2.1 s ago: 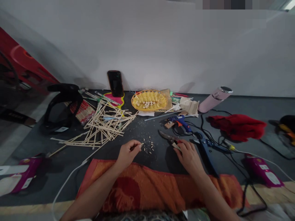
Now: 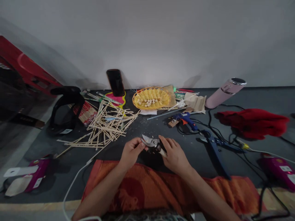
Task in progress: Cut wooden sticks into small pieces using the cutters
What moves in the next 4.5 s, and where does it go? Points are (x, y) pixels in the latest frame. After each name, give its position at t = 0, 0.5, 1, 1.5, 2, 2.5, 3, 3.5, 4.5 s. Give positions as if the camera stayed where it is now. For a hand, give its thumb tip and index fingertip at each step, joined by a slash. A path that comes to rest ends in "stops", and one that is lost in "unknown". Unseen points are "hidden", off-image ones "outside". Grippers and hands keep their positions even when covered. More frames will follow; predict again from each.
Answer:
short wooden stick: (143, 142) (142, 144) (142, 146) (143, 143) (142, 144) (142, 143) (145, 149) (143, 143) (144, 144)
left hand: (145, 143)/(145, 147) (145, 145)/(145, 149) (146, 147)/(146, 150) (145, 144)/(147, 150) (146, 145)/(148, 152) (144, 144)/(148, 149) (147, 149)/(148, 155) (145, 144)/(147, 150) (146, 145)/(148, 151)

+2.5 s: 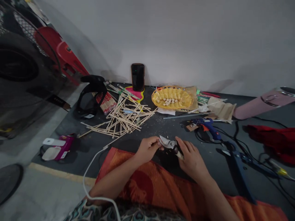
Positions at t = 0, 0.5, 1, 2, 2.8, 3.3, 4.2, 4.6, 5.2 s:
short wooden stick: (159, 141) (162, 147) (161, 141) (161, 142) (160, 148) (162, 142) (160, 147) (161, 143) (161, 143)
left hand: (163, 142)/(165, 148) (166, 148)/(165, 154) (163, 142)/(164, 149) (163, 144)/(164, 150) (165, 150)/(164, 155) (164, 144)/(164, 148) (164, 148)/(162, 154) (163, 143)/(161, 152) (163, 145)/(165, 151)

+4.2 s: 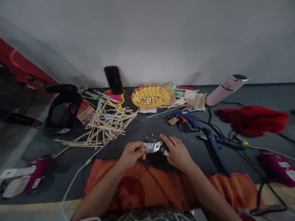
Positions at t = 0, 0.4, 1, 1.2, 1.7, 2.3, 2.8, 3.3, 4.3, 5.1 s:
left hand: (146, 148)/(146, 154) (145, 143)/(145, 152) (146, 145)/(148, 151) (147, 147)/(148, 153) (146, 144)/(147, 149) (145, 144)/(148, 148) (146, 144)/(147, 149) (146, 145)/(148, 149) (146, 151)/(147, 156) (145, 145)/(148, 148)

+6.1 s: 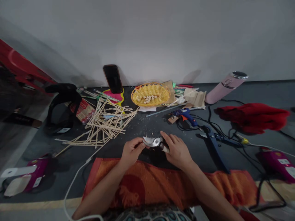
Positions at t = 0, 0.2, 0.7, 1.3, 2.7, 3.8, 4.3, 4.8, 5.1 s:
left hand: (145, 143)/(148, 146) (145, 143)/(148, 148) (146, 141)/(147, 146) (147, 143)/(148, 148) (146, 145)/(147, 150) stops

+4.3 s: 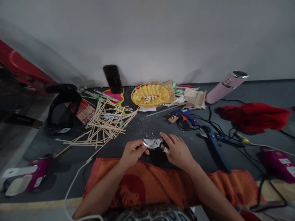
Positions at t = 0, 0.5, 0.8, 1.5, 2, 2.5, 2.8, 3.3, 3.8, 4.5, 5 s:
short wooden stick: (144, 143) (143, 144) (143, 143) (144, 152) (144, 141) (144, 142) (144, 142) (143, 142) (143, 142) (143, 145) (144, 151)
left hand: (146, 145)/(148, 152) (147, 145)/(147, 152) (147, 144)/(147, 151) (148, 155)/(147, 159) (147, 142)/(148, 146) (146, 143)/(148, 147) (146, 143)/(148, 146) (147, 143)/(148, 147) (146, 144)/(148, 149) (148, 146)/(148, 152) (148, 154)/(148, 158)

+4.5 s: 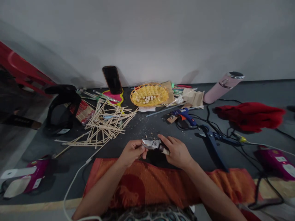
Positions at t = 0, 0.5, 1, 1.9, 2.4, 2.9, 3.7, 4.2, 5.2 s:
pruning shears with red and white handles: (158, 145) (158, 147) (158, 146) (164, 136) (160, 138) (158, 139) (157, 140) (157, 142) (158, 147)
short wooden stick: (142, 144) (143, 151) (142, 147) (140, 138) (141, 136) (142, 137) (141, 138) (142, 138) (142, 147)
left hand: (147, 146)/(147, 151) (148, 153)/(147, 158) (147, 149)/(147, 154) (141, 138)/(143, 141) (142, 137)/(143, 139) (143, 138)/(143, 140) (144, 140)/(144, 142) (144, 140)/(144, 144) (146, 151)/(145, 151)
right hand: (166, 149)/(159, 136) (167, 149)/(158, 134) (165, 150)/(158, 136) (173, 143)/(169, 127) (171, 145)/(166, 140) (167, 146)/(163, 140) (166, 147)/(162, 135) (164, 150)/(160, 137) (167, 150)/(158, 136)

